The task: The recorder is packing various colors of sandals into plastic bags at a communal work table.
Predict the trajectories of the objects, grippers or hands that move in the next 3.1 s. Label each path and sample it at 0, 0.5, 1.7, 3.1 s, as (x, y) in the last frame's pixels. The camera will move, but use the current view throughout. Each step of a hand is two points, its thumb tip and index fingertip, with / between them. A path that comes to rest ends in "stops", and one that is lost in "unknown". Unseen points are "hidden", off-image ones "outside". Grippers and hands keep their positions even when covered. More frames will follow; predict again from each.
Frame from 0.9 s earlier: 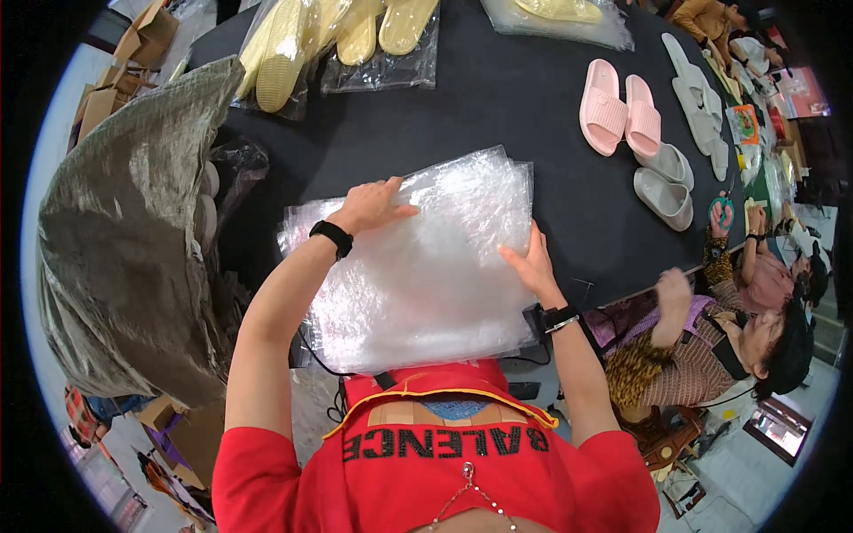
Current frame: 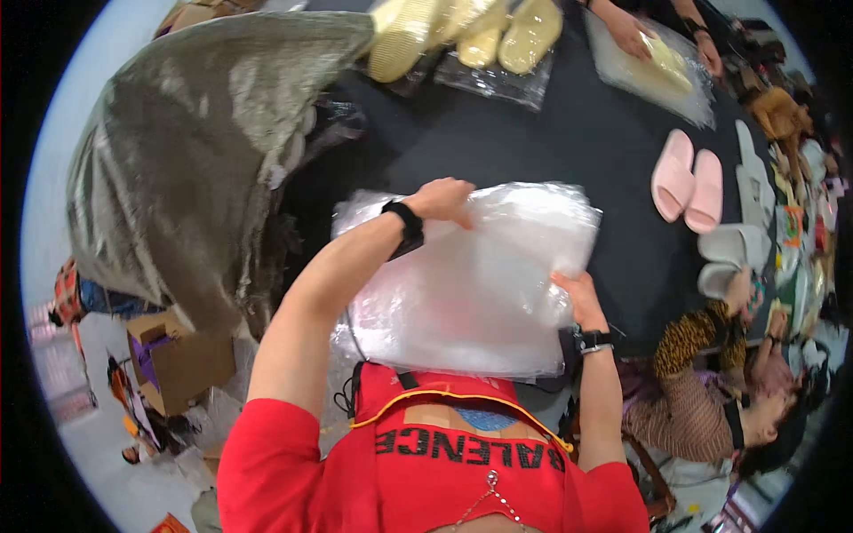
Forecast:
stack of clear plastic bags: (467, 277) (465, 258) (470, 248) (470, 248)
pair of light gray sandals in clear wrap: (299, 140) (299, 140) (300, 127) (450, 276)
left hand: (470, 227)/(463, 203) (415, 357)/(445, 316) (303, 160)/(288, 125) (341, 311)/(378, 300)
right hand: (554, 275)/(551, 265) (549, 264)/(544, 256) (489, 345)/(493, 306) (531, 289)/(543, 270)

